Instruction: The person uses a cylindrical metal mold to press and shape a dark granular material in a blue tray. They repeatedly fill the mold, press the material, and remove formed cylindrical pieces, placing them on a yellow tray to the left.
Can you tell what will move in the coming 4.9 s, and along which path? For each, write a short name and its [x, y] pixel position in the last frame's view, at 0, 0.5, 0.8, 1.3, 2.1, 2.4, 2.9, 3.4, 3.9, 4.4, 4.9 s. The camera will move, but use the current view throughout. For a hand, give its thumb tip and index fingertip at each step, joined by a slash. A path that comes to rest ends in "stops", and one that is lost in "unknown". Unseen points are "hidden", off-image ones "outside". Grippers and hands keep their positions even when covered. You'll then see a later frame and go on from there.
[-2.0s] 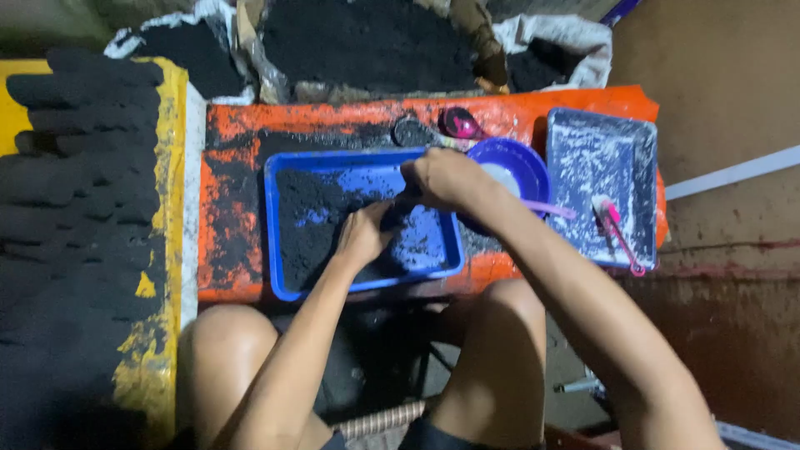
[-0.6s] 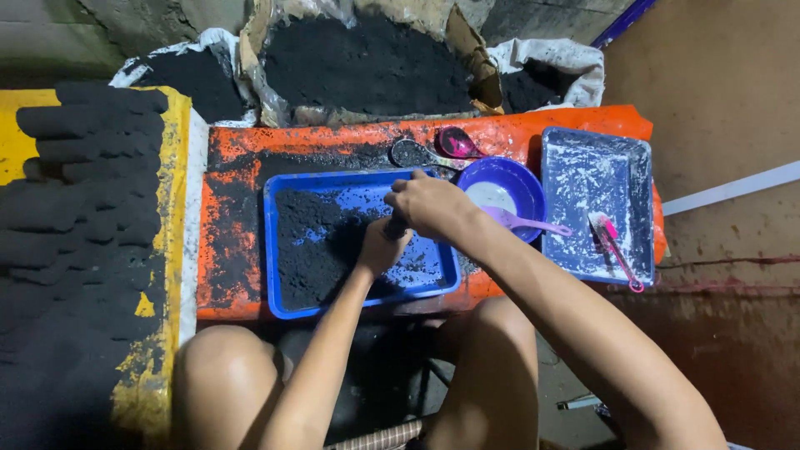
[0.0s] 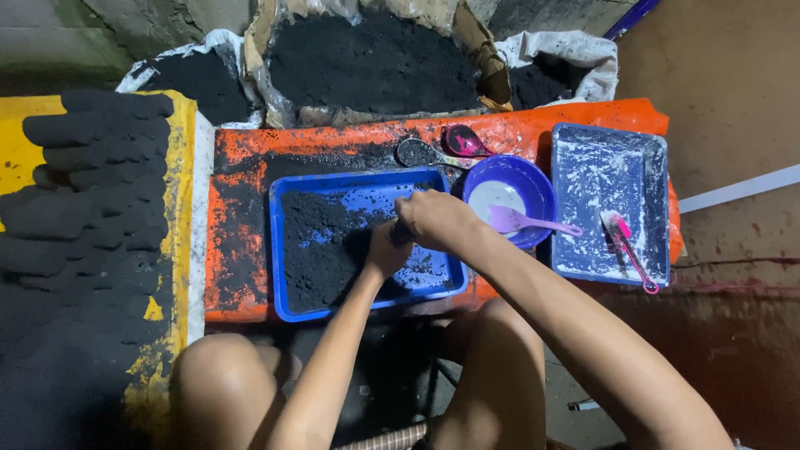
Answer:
right hand: [416, 224]/[410, 214] [420, 225]/[401, 213] [410, 226]/[400, 229] [411, 222]/[401, 211] [411, 224]/[411, 227] [417, 225]/[416, 228] [412, 228]/[415, 225] [420, 218]/[398, 201] [408, 225]/[407, 228] [418, 219]/[398, 215] [405, 218]/[414, 226]

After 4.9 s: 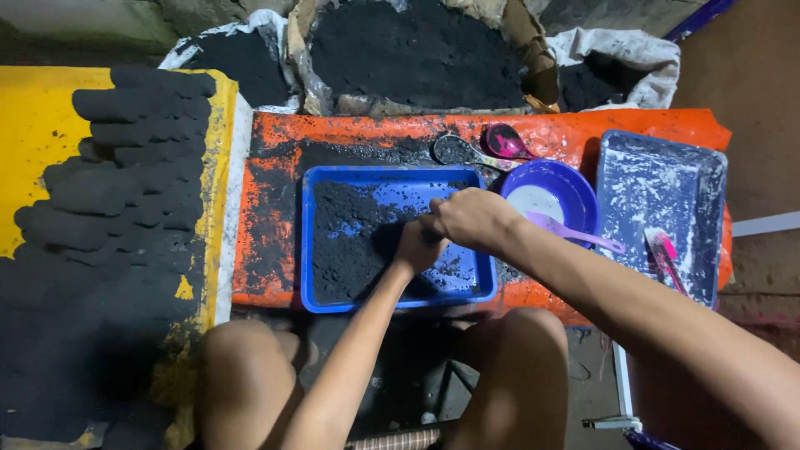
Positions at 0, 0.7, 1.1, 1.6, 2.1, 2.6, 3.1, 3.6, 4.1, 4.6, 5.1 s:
left hand: [444, 240]/[439, 244] [447, 238]/[441, 241] [443, 239]/[434, 249] [440, 238]/[435, 243] [445, 239]/[439, 247] [438, 240]/[436, 241] [449, 237]/[441, 242] [451, 242]/[457, 239] [434, 241]/[432, 243] stops
right hand: [442, 220]/[450, 229] [444, 226]/[448, 220] [447, 220]/[453, 228] [447, 229]/[446, 223] [449, 223]/[449, 231] [445, 231]/[441, 218] [452, 215]/[448, 218] [439, 224]/[440, 232] [442, 226]/[438, 218] [451, 228]/[445, 228] [437, 223]/[435, 228]

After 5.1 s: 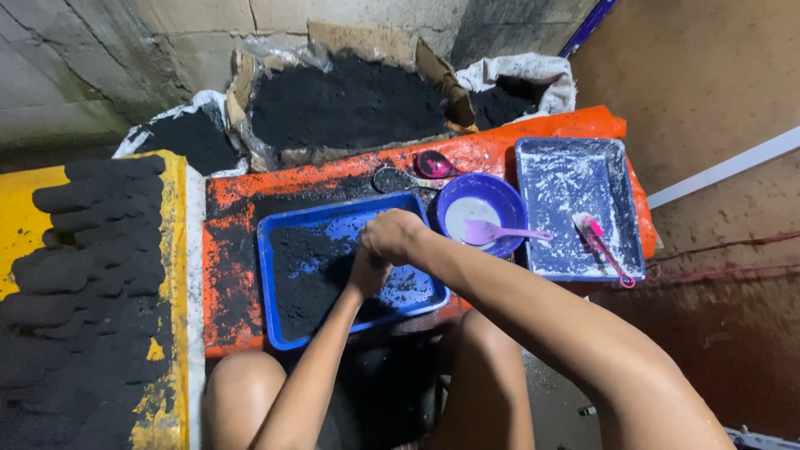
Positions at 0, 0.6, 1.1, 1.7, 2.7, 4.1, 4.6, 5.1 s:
right hand: [377, 244]/[377, 249] [386, 248]/[372, 242] [379, 241]/[378, 246] [380, 245]/[380, 241] [384, 248]/[383, 243] [381, 240]/[367, 243] [383, 244]/[372, 231] [382, 241]/[371, 249]

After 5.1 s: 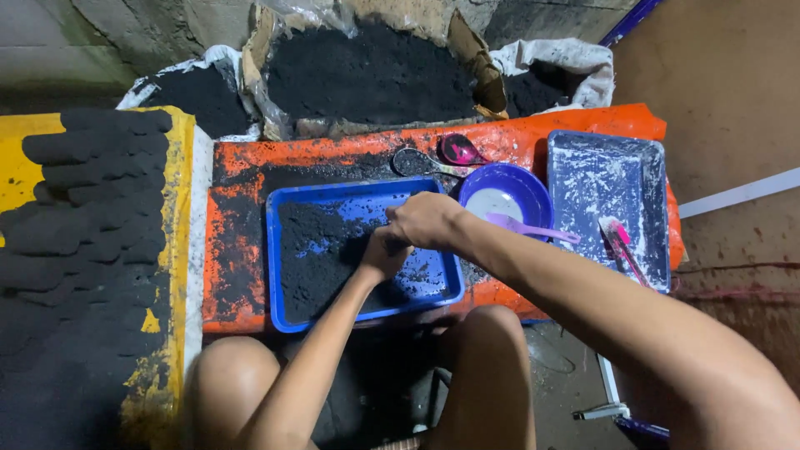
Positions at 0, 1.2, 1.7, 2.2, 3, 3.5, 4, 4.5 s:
right hand: [405, 230]/[391, 236] [409, 229]/[401, 232] [402, 233]/[403, 238] [405, 233]/[401, 226] [407, 233]/[405, 234] [407, 230]/[409, 234] [406, 230]/[404, 232] [410, 232]/[394, 234]

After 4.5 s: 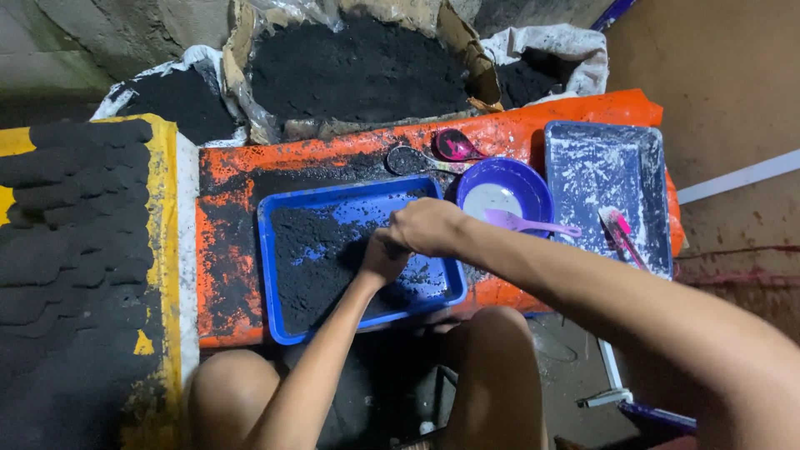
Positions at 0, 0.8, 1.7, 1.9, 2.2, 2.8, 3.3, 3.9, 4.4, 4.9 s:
right hand: [409, 236]/[392, 237] [402, 240]/[401, 225] [399, 236]/[401, 234] [396, 238]/[397, 233] [399, 241]/[406, 253] [403, 234]/[405, 244] [387, 242]/[395, 235] [398, 245]/[398, 247] [399, 242]/[397, 230] [399, 239]/[408, 244]

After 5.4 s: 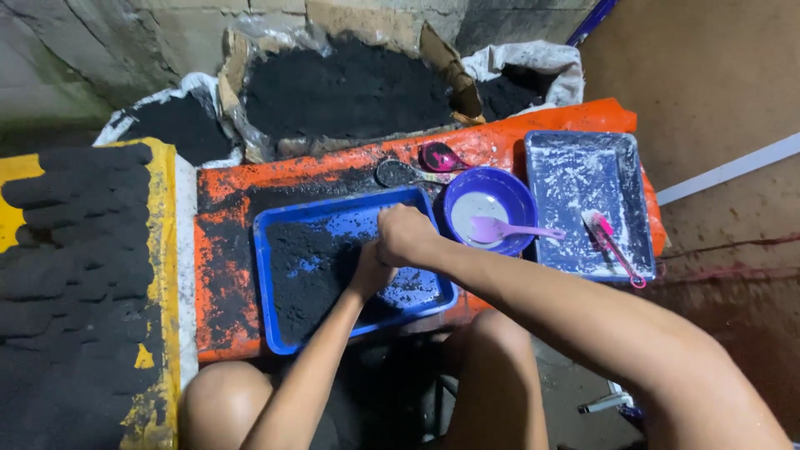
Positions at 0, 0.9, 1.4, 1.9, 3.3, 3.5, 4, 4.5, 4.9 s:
cylindrical metal mold with dark plunger handle: [382, 257] [356, 250] [384, 223] [383, 215] [387, 205] [386, 206] [386, 208] [364, 242] [364, 245]
left hand: [390, 263]/[395, 260] [351, 239]/[357, 242] [369, 232]/[341, 199] [341, 228]/[330, 209] [332, 216]/[334, 217] [327, 208]/[329, 208] [337, 227]/[312, 188] [367, 226]/[366, 238] [367, 227]/[369, 241]
right hand: [386, 251]/[394, 244] [389, 259]/[396, 246] [419, 234]/[422, 213] [415, 225]/[424, 217] [413, 216]/[420, 206] [415, 218]/[420, 206] [416, 220]/[419, 207] [399, 246]/[402, 231] [407, 250]/[404, 233]

